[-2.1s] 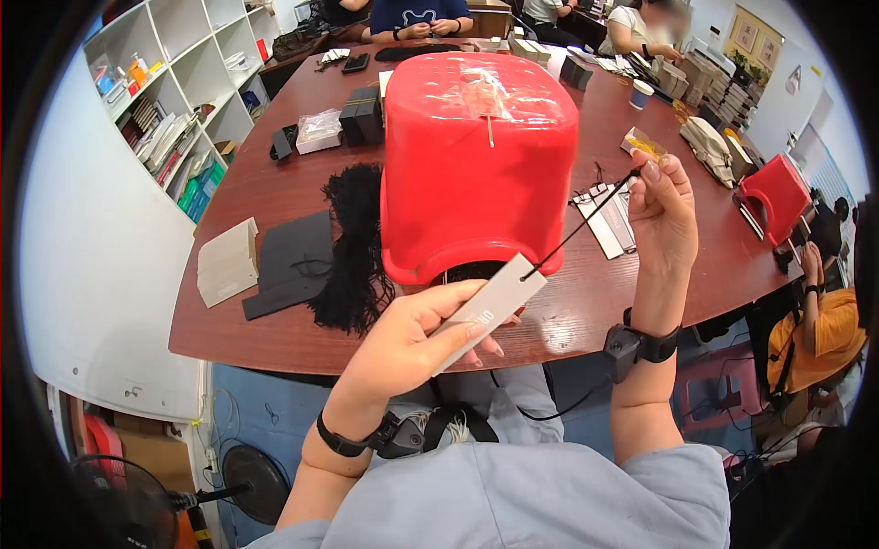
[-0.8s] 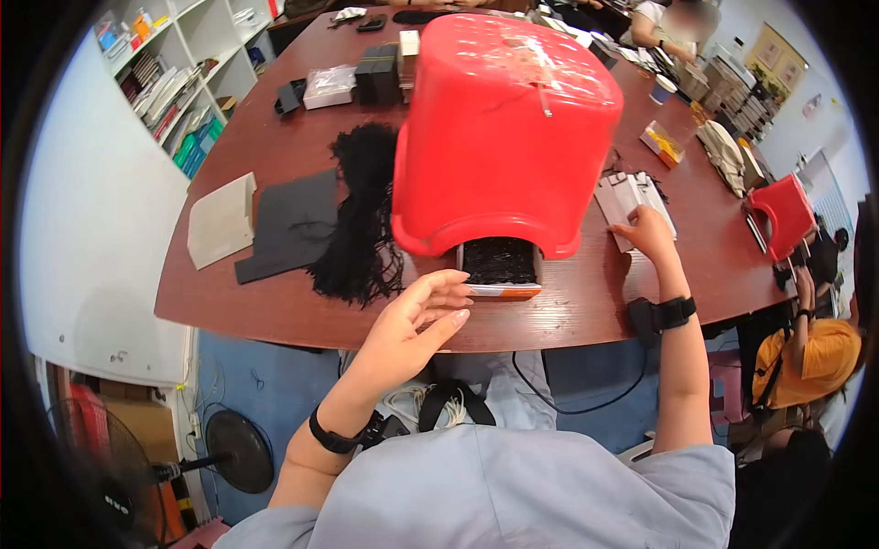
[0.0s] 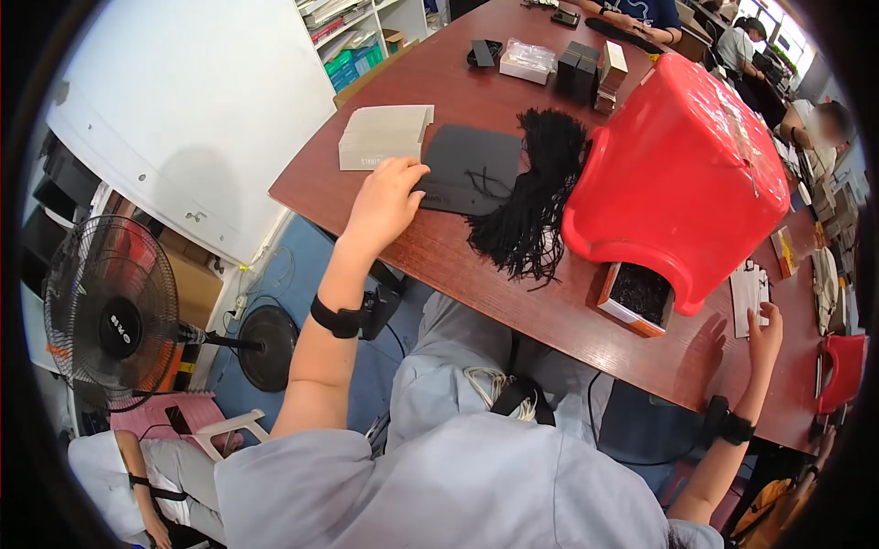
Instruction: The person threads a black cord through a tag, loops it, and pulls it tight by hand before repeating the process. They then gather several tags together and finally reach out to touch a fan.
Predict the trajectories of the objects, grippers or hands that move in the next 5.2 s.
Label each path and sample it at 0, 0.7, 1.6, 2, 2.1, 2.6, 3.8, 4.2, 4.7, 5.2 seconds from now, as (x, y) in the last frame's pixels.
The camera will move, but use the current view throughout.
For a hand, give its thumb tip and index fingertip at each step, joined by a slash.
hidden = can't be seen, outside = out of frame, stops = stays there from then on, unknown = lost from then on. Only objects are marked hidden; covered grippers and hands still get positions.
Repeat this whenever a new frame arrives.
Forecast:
stack of black tags: (437, 205) (437, 205) (437, 205) (437, 205) (437, 205) (437, 205) (427, 165) (384, 165) (618, 343) (599, 339)
left hand: (421, 194)/(426, 172) (475, 212)/(486, 177) (512, 238)/(508, 200) (514, 238)/(509, 202) (504, 235)/(494, 204) (503, 188)/(513, 171) (438, 179)/(473, 146) (377, 179)/(441, 126) (610, 363)/(628, 308) (379, 166)/(386, 133)
right hand: (752, 312)/(763, 305) (731, 349)/(739, 337) (711, 354)/(707, 349) (713, 355)/(708, 354) (715, 351)/(710, 351) (719, 351)/(712, 350) (715, 354)/(711, 351) (714, 352)/(708, 351) (600, 370)/(657, 312) (600, 333)/(631, 307)

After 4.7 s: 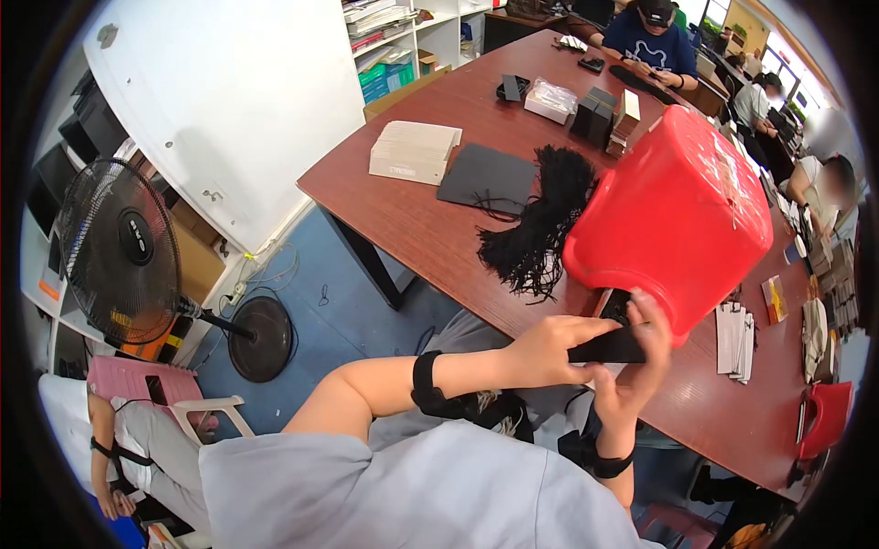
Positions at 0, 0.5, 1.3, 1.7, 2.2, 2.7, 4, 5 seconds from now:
stack of black tags: (604, 347) (588, 341) (646, 333) (701, 317) (734, 292) (736, 264) (735, 272) (741, 266)
stack of beige tags: hidden (403, 169) (516, 237) (662, 265) (660, 232) (682, 242) (660, 236) (690, 241)
left hand: (595, 371)/(616, 322) (408, 175)/(419, 146) (527, 228)/(534, 233) (690, 296)/(687, 272) (693, 257)/(692, 242) (699, 264)/(698, 245) (676, 252)/(674, 236) (702, 253)/(702, 238)
right hand: (587, 369)/(640, 319) (589, 341)/(618, 315) (623, 347)/(634, 326) (673, 328)/(672, 321) (712, 295)/(716, 286) (718, 263)/(719, 254) (714, 270)/(720, 262) (718, 259)/(721, 251)

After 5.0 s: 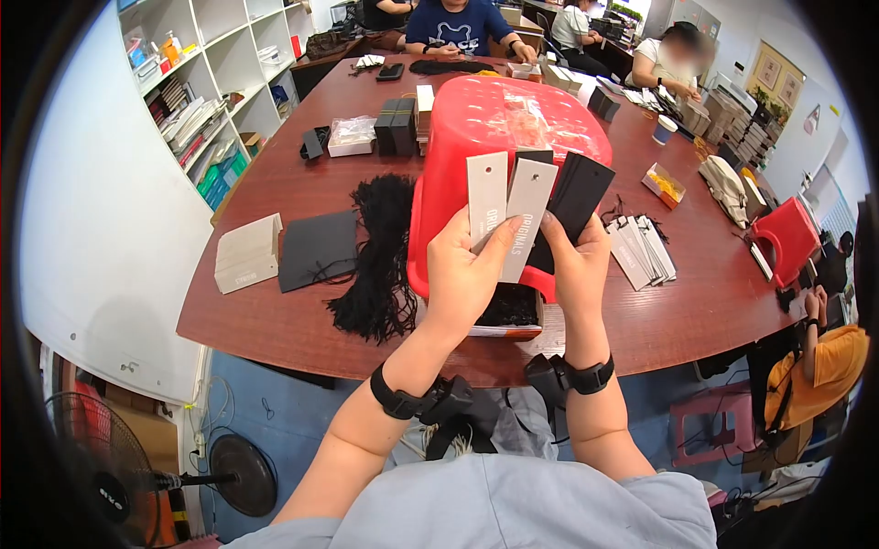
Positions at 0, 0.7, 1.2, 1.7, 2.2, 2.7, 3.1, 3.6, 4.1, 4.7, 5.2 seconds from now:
stack of black tags: (571, 209) (554, 270) (566, 230) (575, 218) (630, 248) (551, 265) (551, 227) (542, 219) (561, 228) (586, 265) (534, 230)
stack of beige tags: (505, 213) (493, 225) (478, 222) (527, 221) (511, 212) (511, 212) (511, 212) (511, 212) (511, 212) hidden hidden
single beige tag: hidden hidden hidden hidden hidden hidden hidden (247, 274) (217, 233) (517, 217) (510, 209)
left hand: (517, 223)/(513, 206) (522, 252)/(517, 233) (478, 218)/(482, 223) (529, 224)/(526, 234) (488, 234)/(469, 224) (512, 240)/(515, 232) (402, 234)/(411, 221) (241, 279)/(242, 264) (225, 256)/(218, 246) (505, 231)/(507, 224) (495, 233)/(476, 254)
right hand: (545, 213)/(547, 202) (537, 276)/(549, 240) (554, 224)/(563, 216) (552, 213)/(560, 206) (614, 236)/(609, 233) (539, 263)/(537, 249) (545, 222)/(545, 216) (543, 210)/(544, 206) (575, 214)/(559, 233) (598, 236)/(567, 254) (536, 213)/(544, 235)

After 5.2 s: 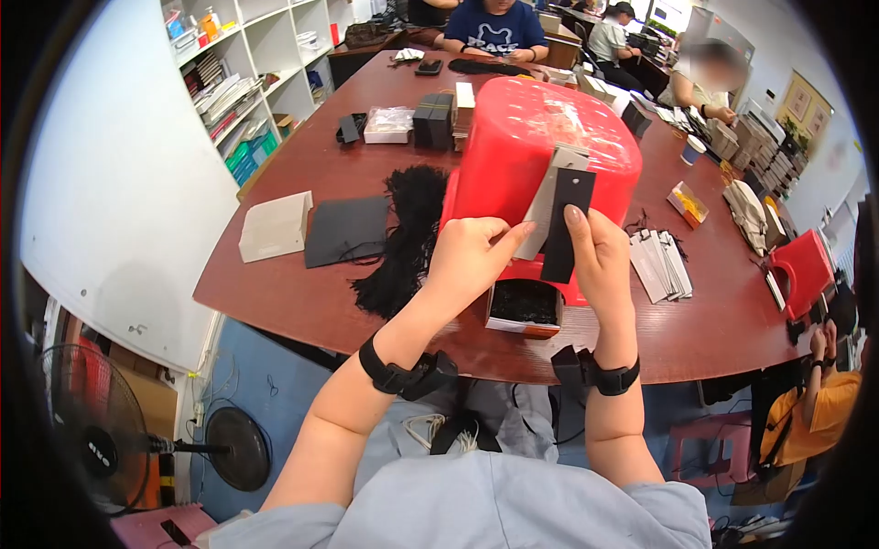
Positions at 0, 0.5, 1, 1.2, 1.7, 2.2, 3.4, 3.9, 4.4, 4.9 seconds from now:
stack of black tags: (567, 225) (569, 206) (571, 206) (571, 206) (570, 203) (570, 171) hidden hidden hidden hidden
single beige tag: hidden hidden (268, 249) (270, 248) (291, 201) (558, 223) hidden hidden hidden hidden
left hand: (527, 228)/(507, 246) (399, 231)/(388, 228) (308, 255)/(315, 244) (272, 243)/(273, 238) (287, 211)/(283, 207) (556, 222)/(551, 218) (202, 501)/(204, 506) (170, 462)/(163, 470) (165, 453)/(159, 462) (161, 449)/(157, 458)
right hand: (568, 211)/(573, 234) (579, 207)/(596, 237) (585, 218)/(594, 237) (585, 223)/(596, 241) (579, 229)/(591, 252) (571, 233)/(578, 260) (471, 350)/(487, 340) (360, 376)/(385, 369) (331, 376)/(338, 377) (364, 361)/(377, 364)

